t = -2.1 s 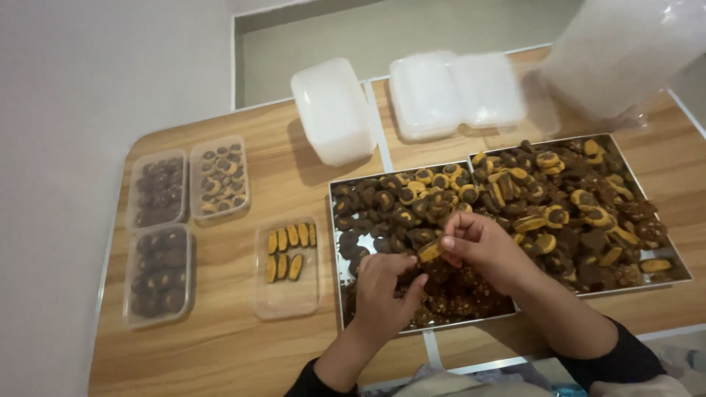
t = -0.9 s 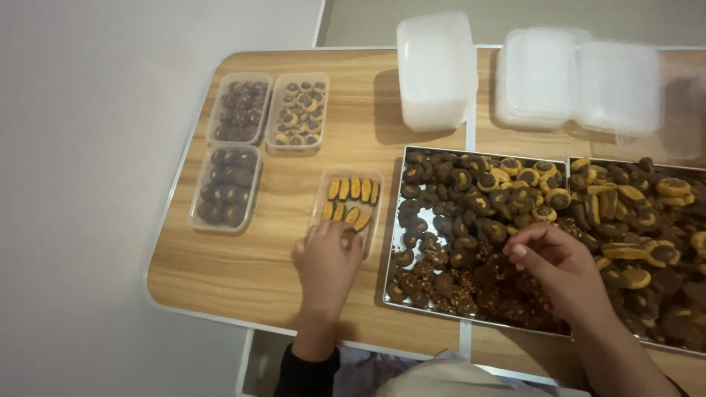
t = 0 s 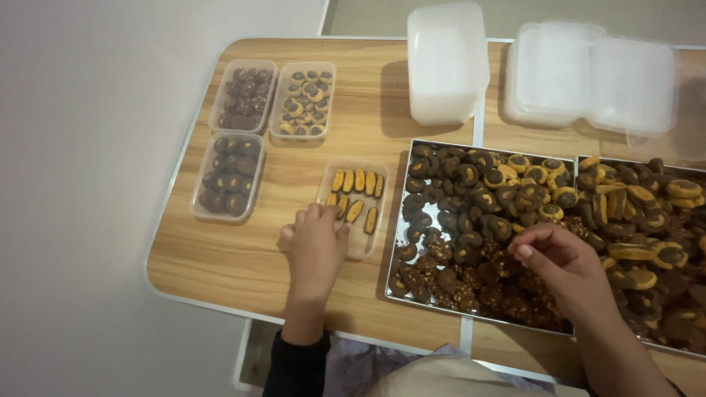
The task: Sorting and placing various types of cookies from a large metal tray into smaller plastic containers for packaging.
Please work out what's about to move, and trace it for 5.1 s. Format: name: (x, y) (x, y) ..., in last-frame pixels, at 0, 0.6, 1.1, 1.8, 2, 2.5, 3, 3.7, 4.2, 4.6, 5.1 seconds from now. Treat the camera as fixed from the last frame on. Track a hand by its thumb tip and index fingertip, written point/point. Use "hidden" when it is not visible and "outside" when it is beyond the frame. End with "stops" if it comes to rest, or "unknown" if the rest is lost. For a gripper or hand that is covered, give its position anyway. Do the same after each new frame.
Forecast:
oblong yellow and chocolate cookie: (354, 211) (357, 210) (352, 236) (349, 236) (350, 240) hidden hidden hidden hidden (347, 213) (346, 210)
left hand: (345, 225)/(340, 213) (364, 219)/(353, 209) (346, 246)/(356, 230) (357, 239)/(354, 231) (357, 242)/(359, 234) (348, 221)/(359, 216) (347, 216)/(357, 204) (358, 230)/(369, 218) (373, 221)/(372, 207) (351, 225)/(353, 204) (351, 222)/(352, 197)

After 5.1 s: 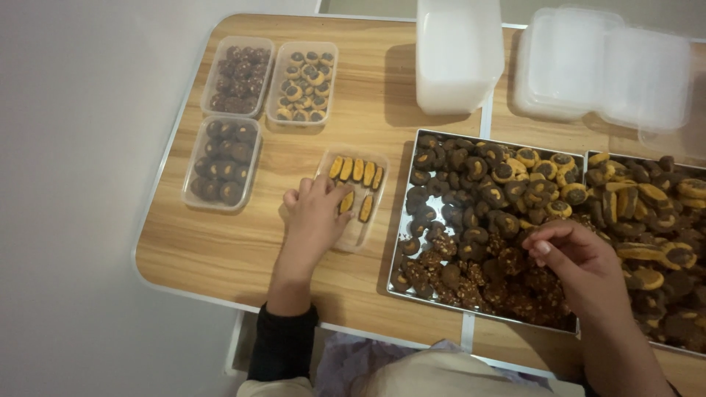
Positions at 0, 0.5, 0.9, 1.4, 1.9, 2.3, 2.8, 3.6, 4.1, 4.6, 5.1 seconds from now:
left hand: (351, 214)/(353, 188) (352, 214)/(340, 175) (316, 213)/(321, 175) (318, 208)/(322, 172) (338, 204)/(327, 169) (336, 202)/(328, 169) (350, 210)/(354, 187) (358, 215)/(360, 187) (365, 217)/(364, 197) (366, 216)/(366, 194) (379, 205)/(378, 192)
right hand: (540, 243)/(536, 241) (539, 243)/(534, 241) (539, 244)/(535, 242) (539, 244)/(536, 242) (540, 245)/(537, 243) (541, 245)/(536, 243) (539, 246)/(536, 244) (541, 246)/(537, 243) (541, 246)/(536, 244) (540, 247)/(535, 244) (597, 226)/(597, 223)

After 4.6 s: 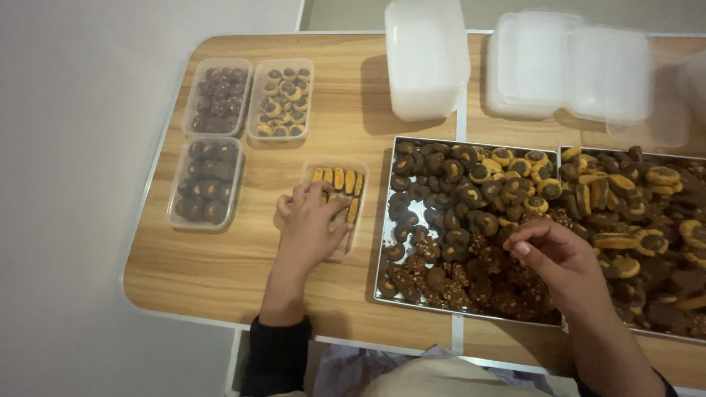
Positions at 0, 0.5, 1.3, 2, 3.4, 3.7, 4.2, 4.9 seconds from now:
oblong yellow and chocolate cookie: (614, 240) (614, 238) (614, 234) (602, 235) hidden hidden (545, 237) (478, 270)
left hand: (350, 226)/(349, 204) (361, 215)/(359, 202) (441, 258)/(442, 246) (441, 257)/(443, 246) (439, 257)/(438, 245) (441, 257)/(441, 245) (447, 260)/(449, 245) (480, 281)/(480, 260)
right hand: (519, 245)/(514, 243) (570, 221)/(570, 218) (655, 233)/(658, 219) (614, 248)/(611, 223) (583, 257)/(584, 243) (574, 263)/(569, 243) (554, 249)/(553, 232) (488, 265)/(492, 254)

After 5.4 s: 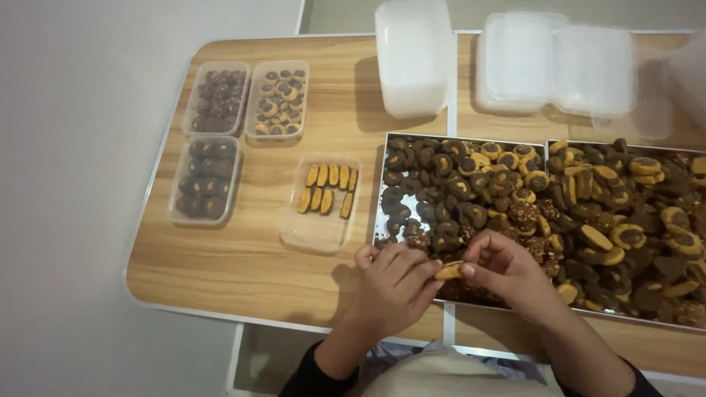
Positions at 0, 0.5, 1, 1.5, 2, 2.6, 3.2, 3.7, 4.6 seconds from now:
oblong yellow and chocolate cookie: (449, 270) (331, 209) (334, 205) (335, 201) (335, 201) (335, 201) (335, 201) (337, 198) (335, 191)
left hand: (440, 277)/(435, 269) (325, 226)/(322, 220) (335, 220)/(326, 220) (329, 224)/(316, 179) (333, 217)/(314, 171) (336, 214)/(309, 168) (335, 214)/(317, 173) (340, 213)/(329, 182) (339, 219)/(329, 188)
right hand: (463, 268)/(470, 266) (483, 250)/(479, 240) stops

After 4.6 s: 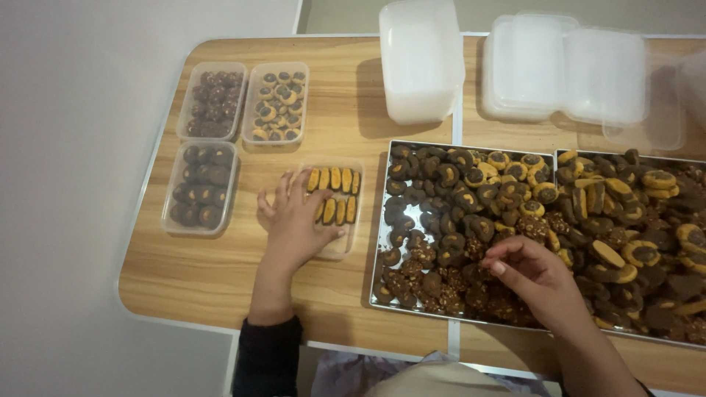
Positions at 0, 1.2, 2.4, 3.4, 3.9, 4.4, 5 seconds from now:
left hand: (343, 231)/(332, 198) (341, 223)/(324, 176) (327, 221)/(316, 180) (299, 225)/(305, 182) (301, 221)/(302, 181) (311, 220)/(317, 188) (325, 219)/(331, 193)

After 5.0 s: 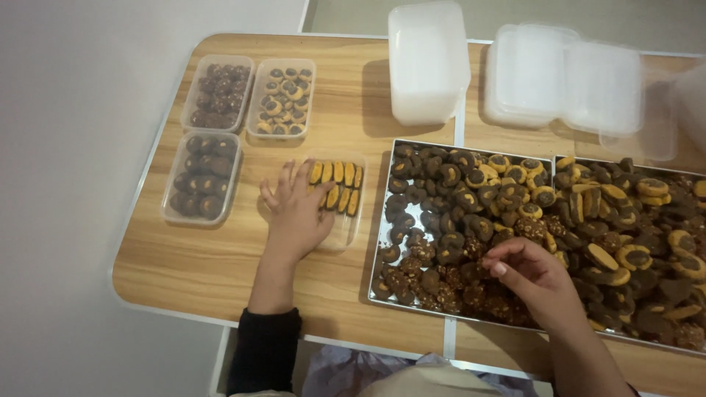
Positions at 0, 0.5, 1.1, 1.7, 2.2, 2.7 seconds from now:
left hand: (327, 214)/(334, 189) (316, 215)/(324, 192) (317, 217)/(324, 192) (322, 219)/(330, 197) (325, 220)/(338, 201) (298, 191)/(292, 163)
right hand: (496, 266)/(491, 258) (497, 267)/(492, 257) (498, 266)/(494, 258) (525, 258)/(529, 243) (652, 332)/(697, 299) (660, 302)/(665, 288)

